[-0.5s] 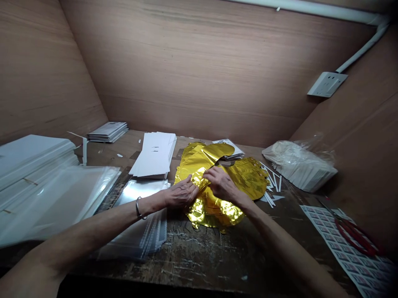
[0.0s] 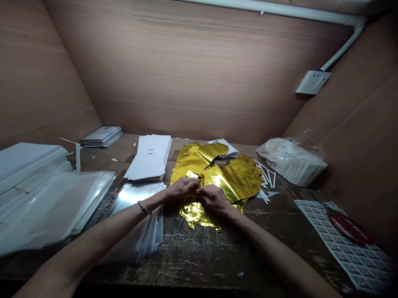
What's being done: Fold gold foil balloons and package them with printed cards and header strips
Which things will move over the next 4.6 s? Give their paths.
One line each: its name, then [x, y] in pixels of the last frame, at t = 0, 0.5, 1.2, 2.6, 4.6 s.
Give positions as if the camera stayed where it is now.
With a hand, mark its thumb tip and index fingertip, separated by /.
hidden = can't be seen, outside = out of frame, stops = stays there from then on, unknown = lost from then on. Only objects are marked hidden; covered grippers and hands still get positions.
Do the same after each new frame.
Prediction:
gold foil balloon: [196, 180] [194, 178] [199, 177] [200, 174] [195, 169]
right hand: [201, 194]/[198, 195] [199, 177]/[201, 180] [199, 178]/[205, 178] unknown

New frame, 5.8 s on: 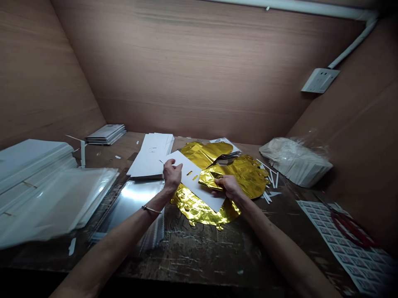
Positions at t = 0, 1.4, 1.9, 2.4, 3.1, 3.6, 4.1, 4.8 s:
gold foil balloon: [210, 179] [203, 184] [203, 184] [205, 187] hidden hidden hidden hidden
white printed folding card: [193, 178] [194, 177] [196, 175] [196, 175] [214, 185] [213, 188] [207, 186] [213, 184]
left hand: [183, 164]/[178, 160] [180, 155]/[173, 152] [185, 158]/[181, 154] [185, 149]/[181, 147] [211, 206]/[215, 184] [211, 213]/[215, 189] unknown
right hand: [212, 181]/[215, 179] [207, 200]/[203, 186] [202, 199]/[205, 185] [204, 200]/[202, 184] [207, 200]/[202, 187] [229, 186]/[228, 174] [214, 201]/[211, 186] [219, 171]/[218, 169]

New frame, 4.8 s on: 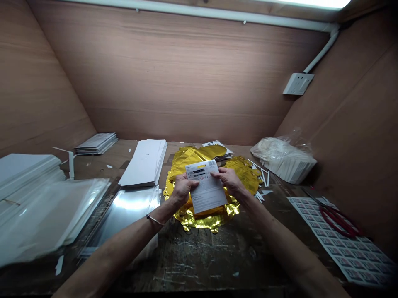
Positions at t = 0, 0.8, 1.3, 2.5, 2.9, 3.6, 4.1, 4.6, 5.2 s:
white printed folding card: [206, 187] [193, 183] [194, 180] [211, 161] [210, 154] [202, 206] [205, 210] [201, 215] [208, 193]
clear plastic bag: [127, 220] [127, 220] [133, 224] [182, 173] [193, 182] [192, 169] [192, 169] [192, 169] [188, 162]
left hand: [200, 183]/[199, 174] [176, 190]/[178, 182] [149, 199]/[153, 205] [190, 168]/[185, 159] [189, 172]/[186, 173] [184, 167]/[183, 170] [186, 172]/[185, 173] [188, 171]/[186, 174] [183, 166]/[184, 171]
right hand: [211, 174]/[210, 172] [197, 181]/[196, 179] [198, 179]/[197, 177] [215, 162]/[212, 162] [214, 153]/[214, 151] [206, 197]/[205, 197] [208, 200]/[206, 199] [205, 205]/[202, 204] [212, 187]/[210, 185]

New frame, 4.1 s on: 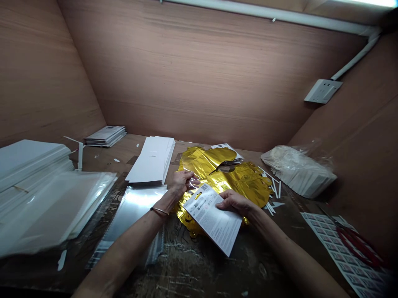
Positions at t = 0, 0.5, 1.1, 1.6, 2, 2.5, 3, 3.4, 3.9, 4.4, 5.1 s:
white printed folding card: [213, 217] [209, 222] [217, 199] [210, 192] [207, 195] [200, 182] [201, 173] [199, 175] [197, 174] [197, 172] [199, 175]
clear plastic bag: [202, 172] [203, 172] [199, 164] [198, 164] [197, 165] [192, 161] [202, 174] stops
left hand: [194, 174]/[193, 175] [197, 173]/[195, 177] [192, 167]/[194, 173] [192, 166]/[190, 174] [198, 177]/[197, 175] unknown
right hand: [218, 207]/[215, 206] [214, 212]/[211, 210] [222, 194]/[220, 191] [217, 188]/[215, 186] [212, 190]/[210, 181] [211, 183]/[210, 181] unknown

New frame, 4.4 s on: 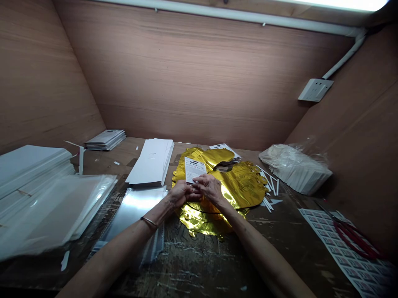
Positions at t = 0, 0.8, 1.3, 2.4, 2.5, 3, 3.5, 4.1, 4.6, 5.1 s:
white printed folding card: [196, 172] [198, 175] [198, 175] [196, 172] [197, 171] [198, 167] [197, 174] [197, 180] stops
clear plastic bag: [196, 174] [198, 175] [198, 175] [196, 172] [197, 171] [198, 167] [197, 174] [197, 180] stops
thin white straw: hidden hidden [274, 196] [224, 191] [225, 187] [220, 172] [213, 177] hidden hidden hidden
left hand: [194, 194]/[199, 184] [242, 196]/[242, 193] [273, 207]/[277, 209] [203, 184]/[201, 181] [204, 179]/[202, 178] [204, 170]/[200, 174] [207, 179]/[203, 182] [204, 185]/[205, 177] stops
right hand: [195, 184]/[194, 181] [249, 192]/[249, 189] [278, 205]/[274, 204] [236, 196]/[232, 197] [236, 193]/[232, 194] [232, 176]/[228, 178] [219, 177]/[219, 178] [211, 200]/[208, 197] [214, 200]/[217, 201] [226, 252]/[229, 257]

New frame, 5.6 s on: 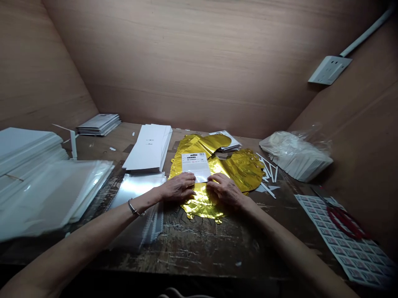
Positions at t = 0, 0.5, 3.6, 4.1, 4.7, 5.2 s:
white printed folding card: [196, 167] [194, 168] [226, 140] [229, 121] [234, 130] [235, 113]
clear plastic bag: [196, 168] [194, 169] [226, 140] [229, 121] [234, 130] [235, 113]
stack of packaged balloons: [226, 141] [226, 141] [226, 142] [228, 122] [234, 132] [235, 114]
left hand: [196, 193]/[195, 190] [193, 182]/[193, 186] unknown
right hand: [212, 187]/[207, 187] [210, 178]/[209, 180] [229, 136]/[235, 137] [233, 131]/[240, 128] [230, 141]/[231, 135] [230, 121]/[236, 117]

